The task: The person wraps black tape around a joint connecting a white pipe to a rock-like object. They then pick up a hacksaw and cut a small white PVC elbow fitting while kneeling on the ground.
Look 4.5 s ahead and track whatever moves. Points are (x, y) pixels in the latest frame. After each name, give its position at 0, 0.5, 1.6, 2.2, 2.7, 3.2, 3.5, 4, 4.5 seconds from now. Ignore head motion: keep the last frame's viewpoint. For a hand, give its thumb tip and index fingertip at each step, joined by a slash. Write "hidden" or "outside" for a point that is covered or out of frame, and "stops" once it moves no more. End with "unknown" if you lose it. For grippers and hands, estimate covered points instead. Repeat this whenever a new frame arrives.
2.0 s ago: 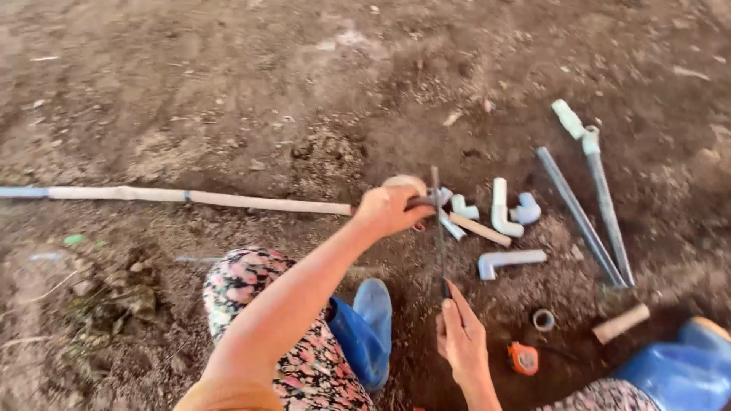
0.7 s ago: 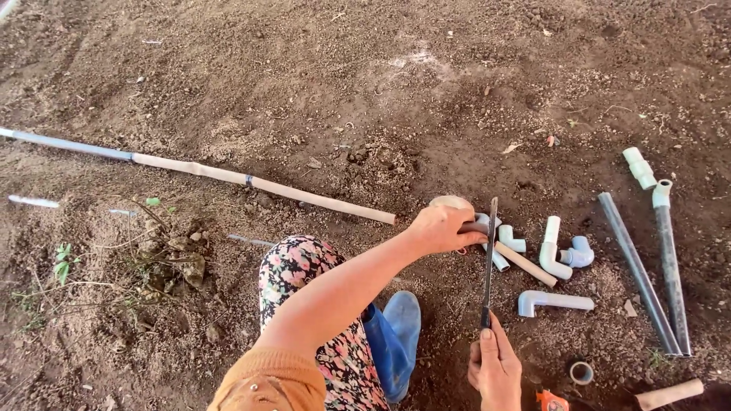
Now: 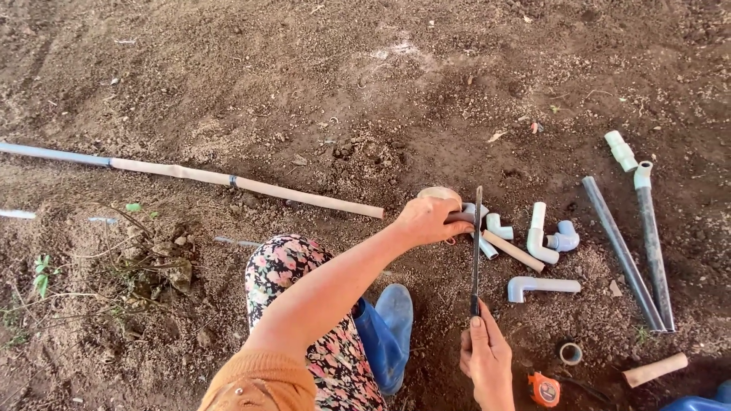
hand saw with black handle: (476, 263) (477, 262) (477, 262) (504, 246) (453, 242) (450, 240) (450, 232) (445, 206) (444, 206)
short dark gray pipe piece: (458, 217) (460, 218) (462, 219) (495, 196) (434, 214) (430, 220) stops
left hand: (471, 228)/(455, 220) (471, 229)/(456, 219) (474, 231)/(455, 222) (503, 207)/(481, 199) (438, 221)/(435, 212) (433, 226)/(429, 217) stops
right hand: (475, 322)/(477, 302) (475, 322)/(477, 301) (474, 322)/(477, 301) (494, 311)/(496, 285) (462, 276)/(459, 271) (459, 271)/(456, 269) (457, 261)/(456, 259) (449, 232)/(449, 231) (448, 234)/(449, 232)

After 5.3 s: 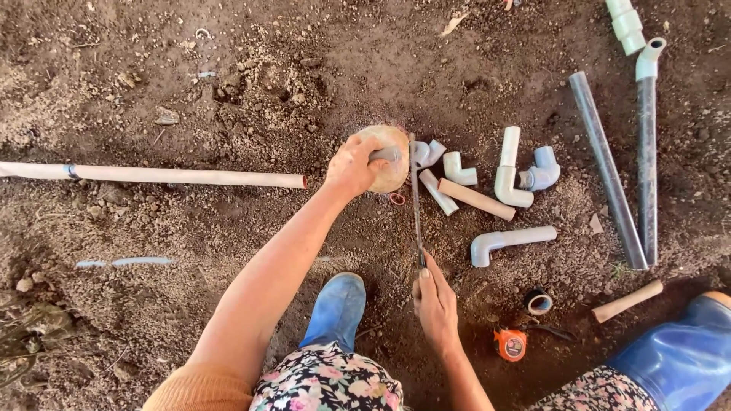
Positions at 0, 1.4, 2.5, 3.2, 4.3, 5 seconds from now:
hand saw with black handle: (416, 211) (397, 159) hidden (579, 329) (727, 314) (643, 359)
short dark gray pipe piece: (383, 154) (381, 161) (504, 200) (491, 165) (586, 233) (567, 204)
left hand: (380, 165)/(384, 149) (390, 167)/(382, 153) (524, 247)/(509, 178) (517, 200)/(483, 139) (605, 273)/(585, 212) (589, 240)/(563, 180)
right hand: (424, 274)/(423, 250) (405, 215)/(407, 199) outside outside/(579, 385) outside/(654, 378) outside/(620, 404)

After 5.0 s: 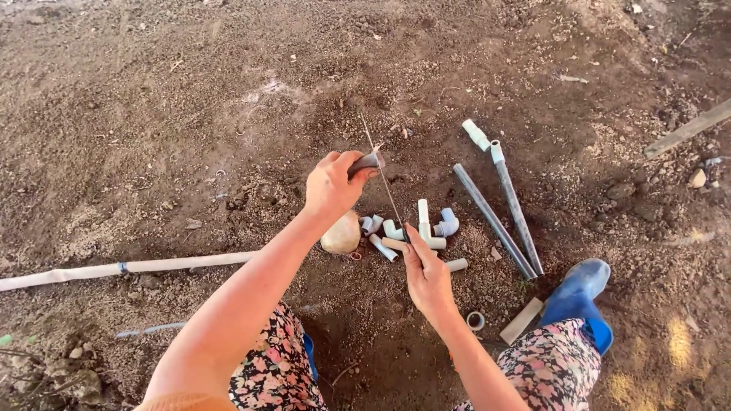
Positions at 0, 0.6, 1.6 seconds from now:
hand saw with black handle: (387, 186) (373, 191) (356, 191)
short dark gray pipe piece: (364, 163) (342, 148) (314, 141)
left hand: (375, 172)/(361, 158) (356, 158)/(341, 147) (321, 148)/(309, 140)
right hand: (407, 247)/(407, 224) (396, 250)/(397, 227) (383, 254)/(383, 229)

